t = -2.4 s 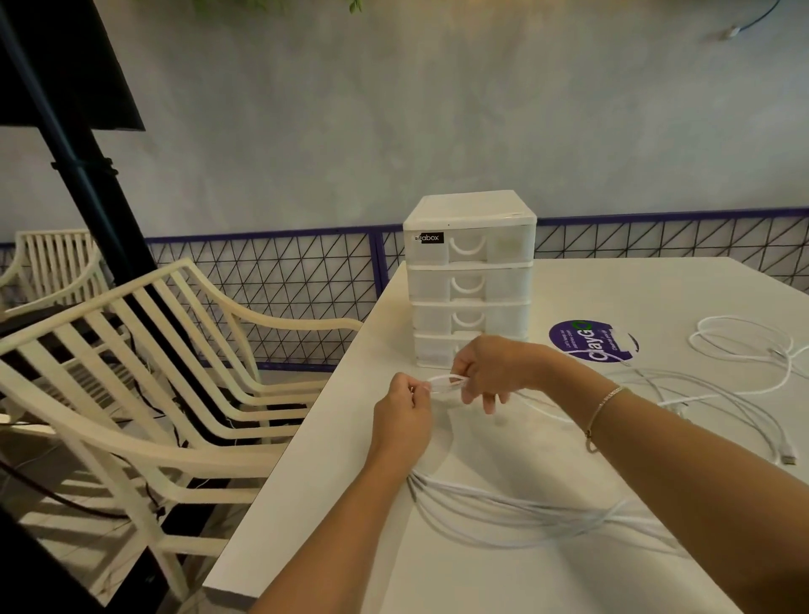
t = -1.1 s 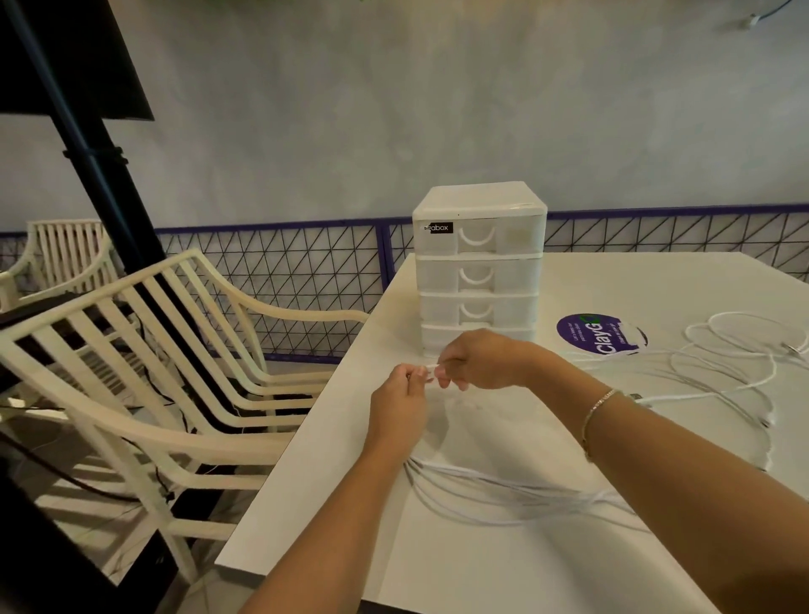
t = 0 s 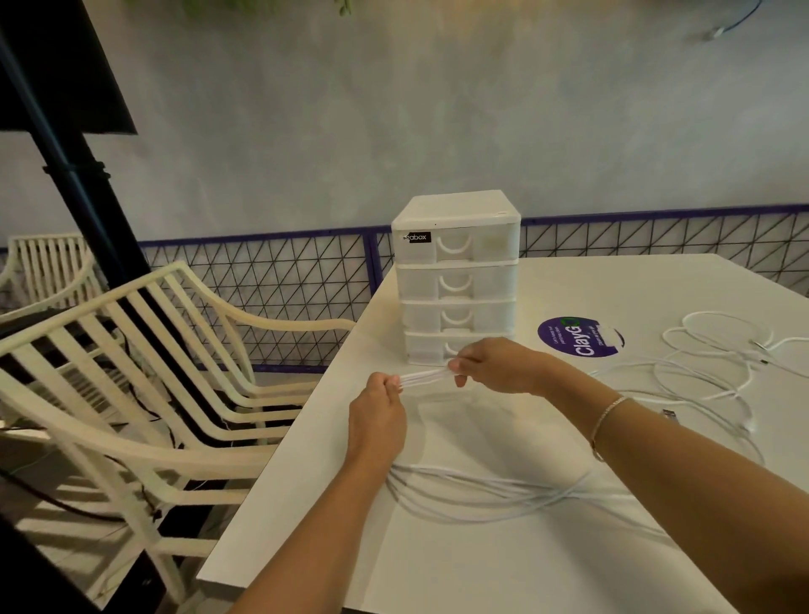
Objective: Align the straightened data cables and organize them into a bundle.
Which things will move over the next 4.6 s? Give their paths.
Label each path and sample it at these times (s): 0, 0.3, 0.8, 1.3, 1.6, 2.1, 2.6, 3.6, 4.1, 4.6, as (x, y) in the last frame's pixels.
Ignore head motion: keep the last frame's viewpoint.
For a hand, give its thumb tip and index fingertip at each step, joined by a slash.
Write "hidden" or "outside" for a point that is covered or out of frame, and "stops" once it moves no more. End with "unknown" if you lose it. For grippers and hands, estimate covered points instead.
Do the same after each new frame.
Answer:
bundle of white data cables: (417, 379) (422, 386) (446, 382) (458, 378) (455, 375) (446, 371) (448, 371) (445, 377) stops
left hand: (388, 370)/(392, 381) (393, 376)/(370, 372) (441, 365)/(442, 386) (436, 363)/(432, 381) (438, 362)/(431, 377) (421, 360)/(414, 372) (421, 360)/(415, 377) (421, 361)/(411, 375) (421, 361)/(412, 376) (424, 358)/(418, 370)
right hand: (447, 358)/(453, 384) (448, 369)/(452, 389) (450, 384)/(450, 390) (599, 370)/(589, 368) (724, 338)/(744, 319) (695, 263)/(751, 284) outside (672, 344)/(705, 290) (776, 199)/(787, 219) (569, 308)/(560, 291)

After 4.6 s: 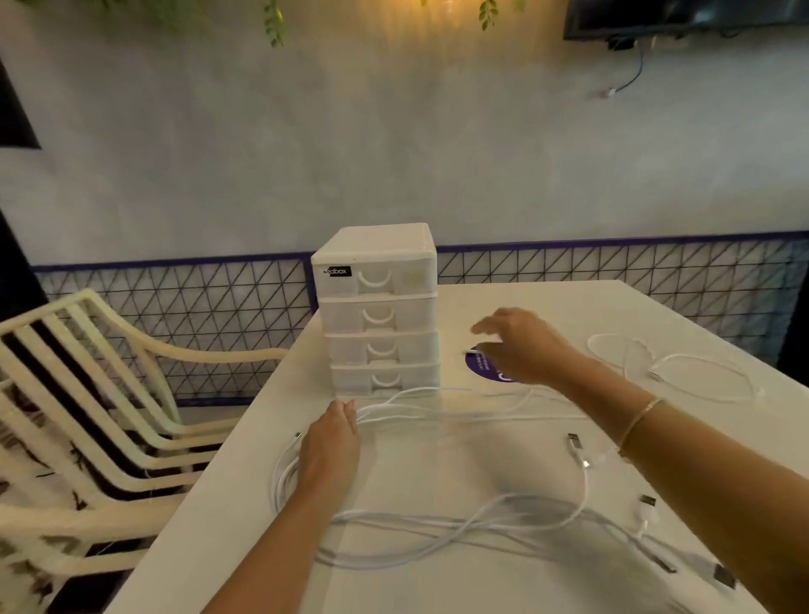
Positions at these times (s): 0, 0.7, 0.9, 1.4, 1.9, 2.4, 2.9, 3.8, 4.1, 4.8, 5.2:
left hand: (347, 393)/(343, 405) (351, 392)/(351, 409) (349, 396)/(353, 411) (360, 398)/(363, 409) (346, 423)/(361, 434) (348, 414)/(364, 424) (341, 409)/(343, 429) (343, 407)/(337, 423) (342, 409)/(337, 422) (342, 410)/(339, 420) (325, 412)/(330, 416)
right hand: (483, 339)/(476, 321) (372, 416)/(376, 422) (369, 410)/(376, 435) (384, 410)/(388, 427) (389, 407)/(388, 418) (394, 405)/(397, 424) (371, 419)/(384, 440) (548, 382)/(546, 384) (375, 409)/(376, 400) (395, 412)/(402, 416) (398, 412)/(407, 433)

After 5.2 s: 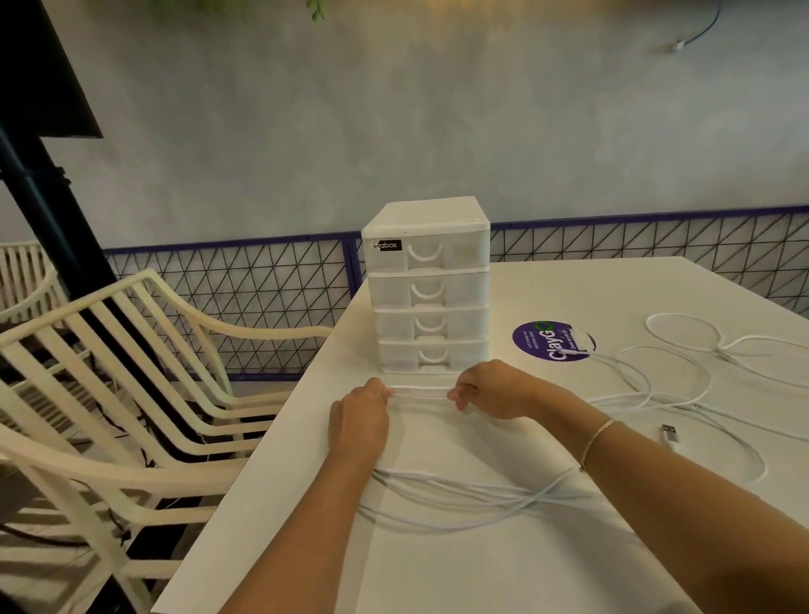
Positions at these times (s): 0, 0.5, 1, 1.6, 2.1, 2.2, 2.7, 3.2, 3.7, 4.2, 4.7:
bundle of white data cables: (407, 391) (447, 392) (452, 392) (451, 384) (453, 387) (450, 388) (447, 398) (447, 399) (461, 388) (458, 389) (451, 386)
left hand: (375, 385)/(379, 390) (436, 383)/(440, 400) (444, 385)/(444, 404) (425, 387)/(435, 398) (431, 382)/(437, 401) (433, 382)/(437, 396) (431, 388)/(437, 398) (435, 380)/(434, 398) (439, 384)/(440, 404) (436, 382)/(434, 403) (432, 381)/(427, 404)
right hand: (448, 388)/(457, 408) (463, 379)/(462, 397) (455, 374)/(458, 392) (613, 328)/(605, 349) (470, 388)/(458, 358) (451, 396)/(445, 383) (458, 403)/(459, 412) (457, 394)/(471, 418) (504, 375)/(506, 380) (660, 351)/(657, 367) (685, 298)/(722, 301)

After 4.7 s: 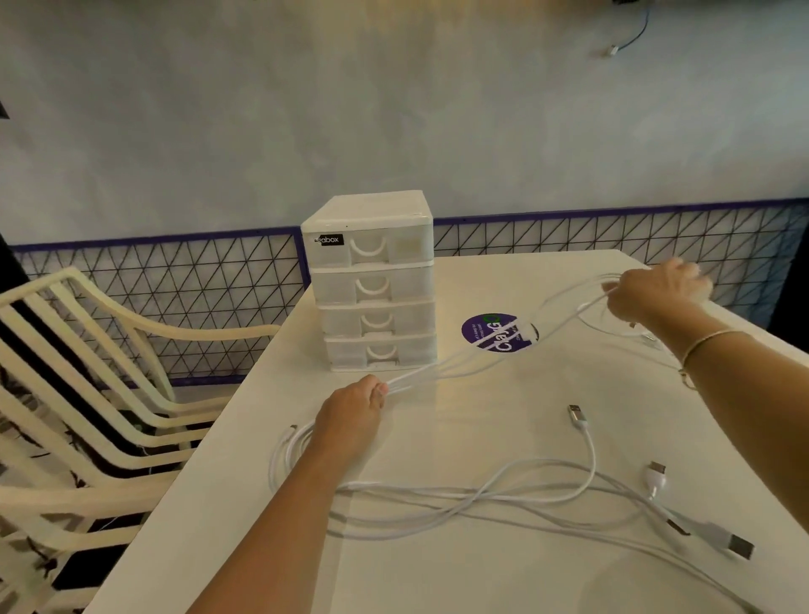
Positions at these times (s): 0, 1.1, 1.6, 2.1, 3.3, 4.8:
bundle of white data cables: (399, 381) (399, 386) (401, 385) (398, 384) (408, 386) (418, 381)
left hand: (379, 378)/(375, 401) (380, 378)/(374, 401) (380, 377)/(373, 401) (378, 377)/(375, 399) (396, 389)/(395, 404) (414, 370)/(414, 390)
right hand: (615, 289)/(647, 291) (584, 368)/(635, 356) (657, 382)/(633, 323) (535, 317)/(517, 286) (411, 359)/(422, 382) (424, 372)/(420, 389)

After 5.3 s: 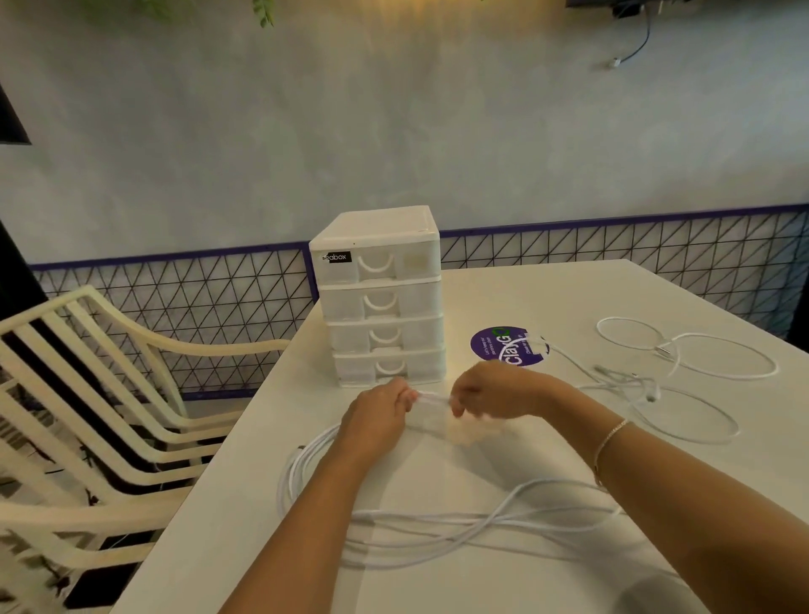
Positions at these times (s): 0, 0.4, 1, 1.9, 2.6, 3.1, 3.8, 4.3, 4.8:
bundle of white data cables: (427, 398) (427, 396) (453, 399) (449, 388) (460, 385) (457, 389) (448, 386) (446, 377) (450, 378)
left hand: (410, 386)/(408, 405) (409, 388)/(408, 407) (441, 377)/(437, 406) (432, 364)/(437, 381) (443, 374)/(441, 396) (449, 377)/(449, 396) (434, 371)/(435, 390) (425, 370)/(429, 389) (434, 372)/(437, 386)
right hand: (454, 390)/(449, 412) (453, 379)/(453, 401) (457, 391)/(465, 410) (467, 383)/(467, 396) (478, 378)/(460, 354) (460, 368)/(458, 374) (458, 384)/(454, 399) (608, 336)/(594, 337) (464, 354)/(456, 354)

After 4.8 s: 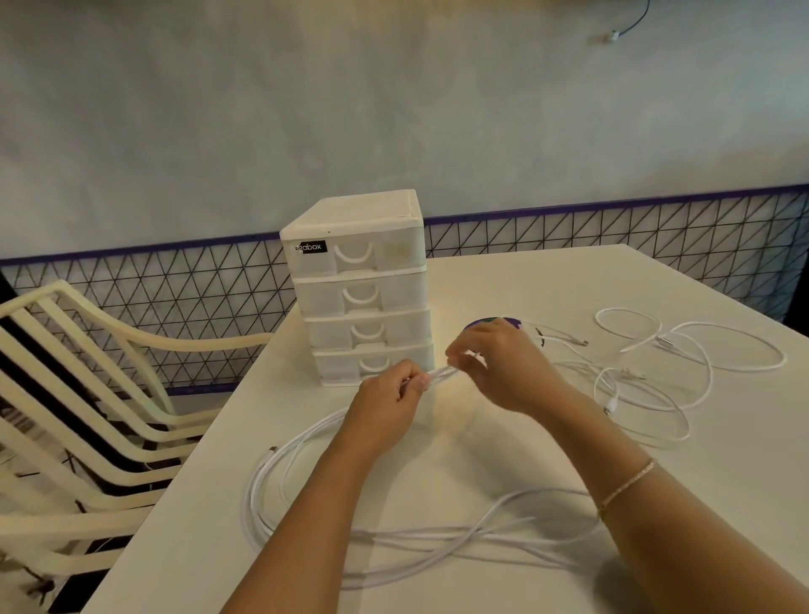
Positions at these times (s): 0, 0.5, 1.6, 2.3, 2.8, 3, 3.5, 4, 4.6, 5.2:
bundle of white data cables: (437, 376) (447, 393) (443, 381) (435, 382) (436, 388) (457, 383) (445, 379) (392, 385) (474, 373) (449, 367)
left hand: (420, 370)/(423, 385) (433, 379)/(435, 391) (427, 368)/(423, 383) (417, 362)/(421, 383) (414, 371)/(420, 390) (442, 376)/(445, 394) (425, 372)/(426, 394) (362, 389)/(364, 411) (458, 373)/(458, 400) (431, 368)/(427, 396)
right hand: (452, 350)/(444, 351) (462, 390)/(458, 397) (514, 318)/(522, 281) (450, 378)/(449, 407) (453, 387)/(457, 406) (468, 363)/(470, 379) (460, 376)/(458, 394) (508, 357)/(509, 363) (500, 354)/(500, 359) (697, 280)/(698, 296)

